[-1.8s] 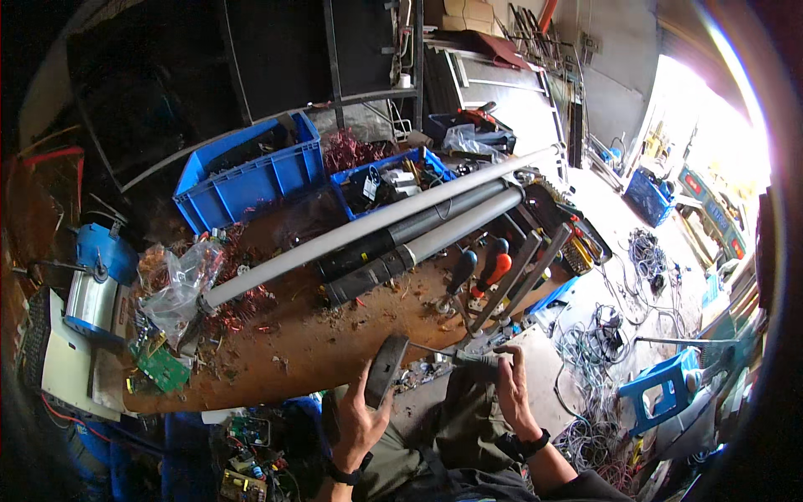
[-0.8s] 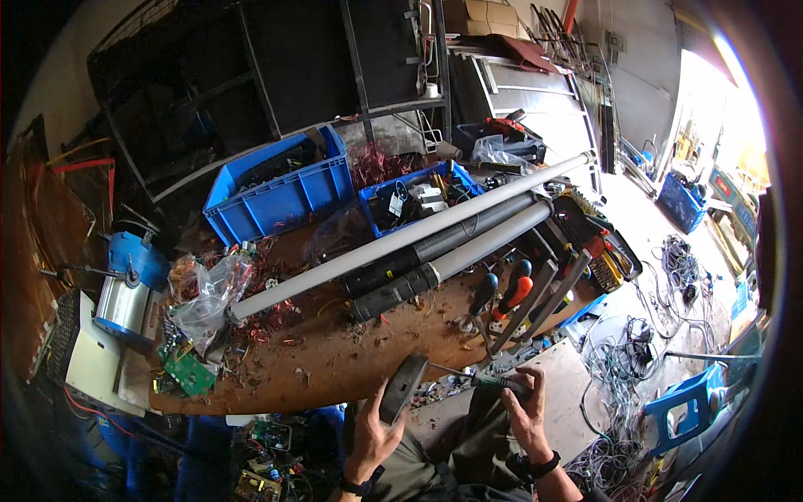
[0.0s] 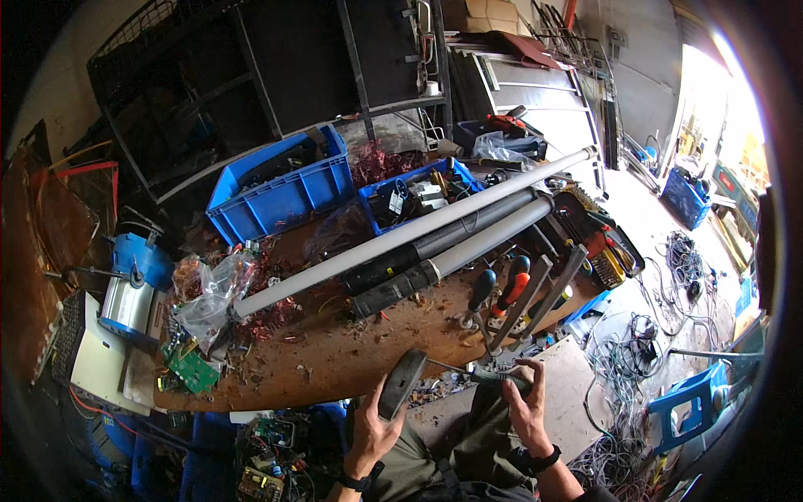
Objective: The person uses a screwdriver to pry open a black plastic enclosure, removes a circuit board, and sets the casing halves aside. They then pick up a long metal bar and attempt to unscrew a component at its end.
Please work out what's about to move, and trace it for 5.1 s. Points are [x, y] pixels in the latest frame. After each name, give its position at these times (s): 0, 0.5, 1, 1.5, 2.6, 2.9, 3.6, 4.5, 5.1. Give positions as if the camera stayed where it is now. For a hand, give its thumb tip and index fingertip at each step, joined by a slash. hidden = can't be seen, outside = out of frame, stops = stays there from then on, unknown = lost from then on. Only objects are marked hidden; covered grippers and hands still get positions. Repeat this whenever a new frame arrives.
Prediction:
black plastic casing cover: [398, 383] [398, 383] [398, 383] [395, 383] [393, 384] [394, 383] [365, 382] [389, 384] [397, 384]
black plastic casing base: [409, 387] [409, 387] [409, 387] [408, 387] [404, 389] [406, 388] [389, 387] [407, 389] [412, 389]
left hand: [406, 404]/[386, 375] [406, 404]/[386, 374] [406, 404]/[385, 373] [405, 402]/[384, 375] [401, 403]/[380, 377] [404, 402]/[382, 376] [381, 404]/[361, 385] [406, 402]/[385, 380] [412, 402]/[386, 377]
right hand: [507, 383]/[516, 364] [505, 383]/[518, 362] [504, 385]/[515, 368] [498, 385]/[517, 362] [510, 386]/[522, 369] [520, 371]/[526, 360] [521, 380]/[523, 371] [501, 380]/[501, 373] [491, 397]/[498, 385]

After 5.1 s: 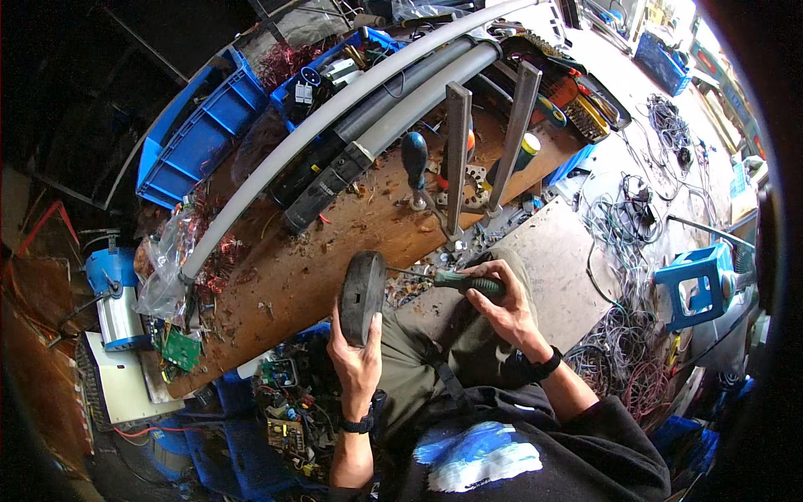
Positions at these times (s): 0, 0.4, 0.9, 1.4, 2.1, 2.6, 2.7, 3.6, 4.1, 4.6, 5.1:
right hand: [469, 290]/[476, 274] [479, 269]/[475, 263] [469, 291]/[470, 274] [469, 293]/[467, 275] [471, 288]/[469, 274] [471, 280]/[476, 269] [469, 286]/[477, 270] [475, 285]/[472, 286] [480, 271]/[474, 284] [474, 286]/[469, 282] [477, 276]/[472, 289]

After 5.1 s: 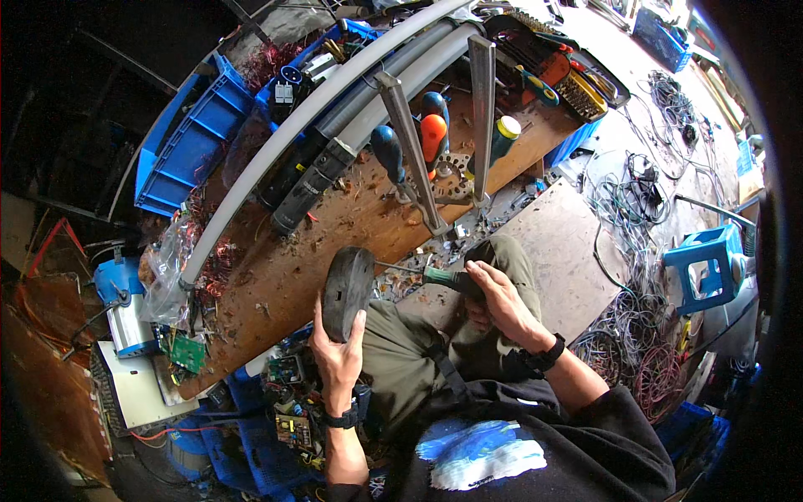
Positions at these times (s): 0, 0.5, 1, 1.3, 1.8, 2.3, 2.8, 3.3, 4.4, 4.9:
green-handled screwdriver: [434, 275] [449, 265] [460, 251] [463, 245] [457, 253] [451, 254] [451, 253] [457, 255] stops
black plastic casing cover: [341, 294] [356, 287] [364, 279] [362, 279] [360, 283] [364, 277] [362, 278] [360, 281] stops
black plastic casing base: [359, 295] [369, 288] [375, 280] [373, 279] [372, 283] [376, 278] [375, 280] [373, 283] stops
left hand: [361, 311]/[326, 287] [370, 309]/[338, 284] [380, 302]/[342, 276] [382, 300]/[341, 273] [379, 300]/[336, 274] [382, 300]/[344, 274] [380, 300]/[342, 275] [378, 303]/[342, 277] [373, 307]/[339, 281] [373, 308]/[339, 282]
right hand: [470, 269]/[465, 282] [478, 263]/[479, 253] [489, 251]/[490, 235] [493, 248]/[496, 231] [491, 253]/[497, 231] [485, 256]/[491, 235] [482, 258]/[486, 234] [485, 256]/[491, 237] [482, 263]/[486, 242] [481, 262]/[489, 241]

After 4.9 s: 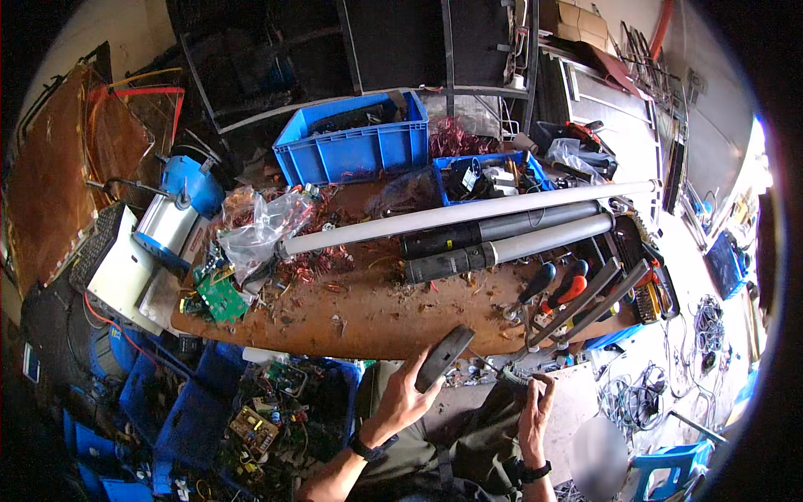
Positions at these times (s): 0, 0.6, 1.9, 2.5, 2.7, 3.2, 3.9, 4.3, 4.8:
green-handled screwdriver: [511, 376] [507, 379] [516, 392] [535, 393] [509, 389] [495, 395] [506, 424] [499, 437] [492, 434]
black plastic casing cover: [442, 356] [434, 356] [405, 352] [404, 356] [439, 375] [458, 388] [439, 374] [417, 373] [396, 323]
black plastic casing base: [450, 363] [445, 362] [430, 364] [430, 369] [453, 384] [477, 393] [487, 399] [484, 403] [466, 398]
yellow and green circuit board: hidden hidden hidden hidden hidden hidden [490, 380] [489, 380] [472, 375]
left hand: [441, 379]/[431, 345] [439, 378]/[427, 346] [424, 380]/[411, 356] [421, 385]/[409, 357] [446, 397]/[429, 364] [466, 430]/[462, 364] [435, 392]/[438, 367] [391, 369]/[431, 364] [379, 324]/[376, 312]
right hand: [525, 389]/[537, 377] [526, 388]/[536, 376] [544, 396]/[549, 385] [544, 394]/[552, 383] [493, 395]/[506, 380] [465, 413]/[492, 351] [503, 404]/[495, 360] [517, 387]/[489, 378] [502, 389]/[488, 371]

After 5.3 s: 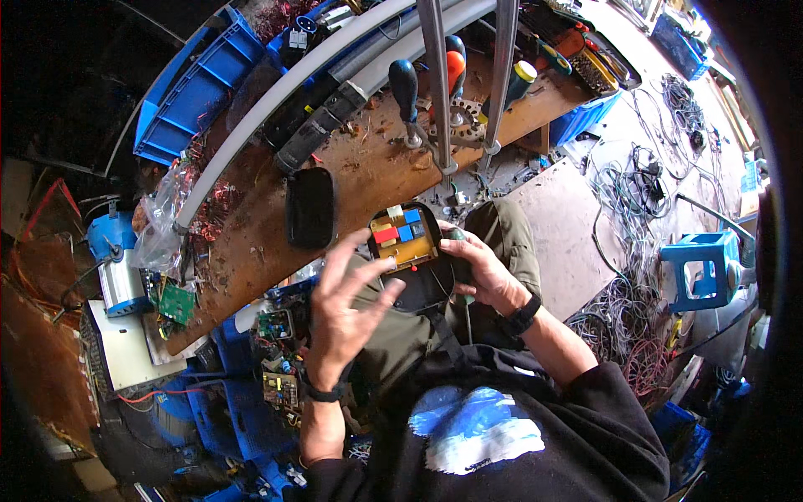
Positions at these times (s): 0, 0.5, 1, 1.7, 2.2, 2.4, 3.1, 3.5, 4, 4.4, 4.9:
green-handled screwdriver: [464, 284] [461, 293] [464, 296] [469, 295] [478, 289] [471, 283] [439, 232] [425, 309] [456, 313] [463, 311] [459, 306]
black plastic casing base: [412, 270] [411, 280] [410, 283] [412, 268] [424, 263] [420, 256] [372, 183] stops
yellow and green circuit board: [403, 238] [399, 248] [399, 249] [341, 252] [336, 266] [334, 270] [310, 303] [373, 272] [393, 274] [402, 277] [394, 275]
left hand: [390, 284]/[386, 262] [401, 285]/[400, 267] [398, 279]/[395, 264] [319, 273]/[340, 243] [305, 283]/[332, 253] [302, 285]/[328, 255] [286, 326]/[298, 288] [387, 309]/[372, 296] [385, 301]/[361, 275] [385, 297]/[371, 273] [382, 298]/[375, 275]
right hand: [444, 241]/[424, 225] [435, 264]/[419, 235] [439, 261]/[420, 233] [442, 259]/[424, 232] [455, 255]/[439, 232] [451, 243]/[439, 228] [406, 210]/[415, 190] [405, 283]/[386, 275] [429, 273]/[415, 274] [440, 269]/[420, 272] [429, 271]/[421, 272]

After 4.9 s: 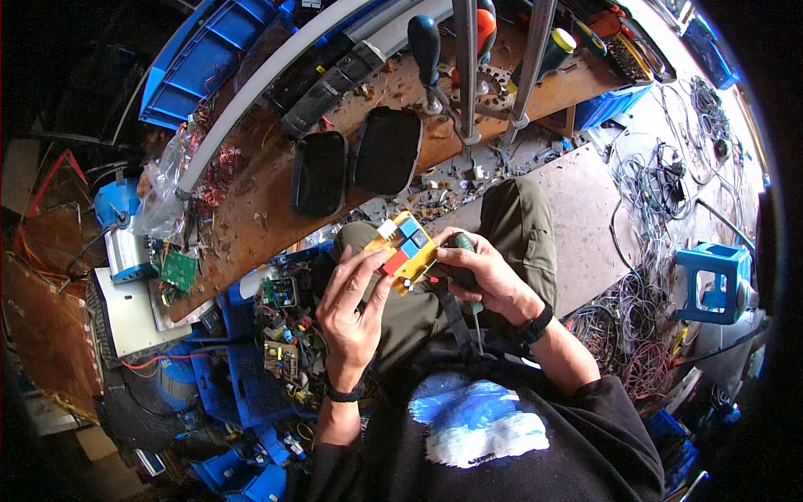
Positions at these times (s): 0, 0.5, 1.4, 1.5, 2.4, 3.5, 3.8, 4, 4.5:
green-handled screwdriver: [470, 290] [467, 284] [467, 285] [465, 284] [463, 285] [508, 211] [507, 210] [503, 210] hidden
yellow and green circuit board: [404, 251] [405, 253] [400, 261] [400, 261] [396, 253] [266, 374] [271, 374] [275, 355] [292, 329]
left hand: [389, 275]/[382, 250] [394, 286]/[388, 265] [380, 275]/[364, 255] [379, 274]/[366, 256] [379, 275]/[358, 240] [258, 383]/[255, 378] [260, 380]/[260, 376] [262, 358]/[265, 352] [291, 340]/[284, 327]
right hand: [441, 248]/[433, 249] [442, 253]/[435, 251] [436, 249]/[429, 256] [436, 247]/[429, 257] [431, 267]/[424, 258] [502, 218]/[498, 212] [502, 220]/[499, 216] [496, 222]/[493, 215] [497, 230]/[496, 227]

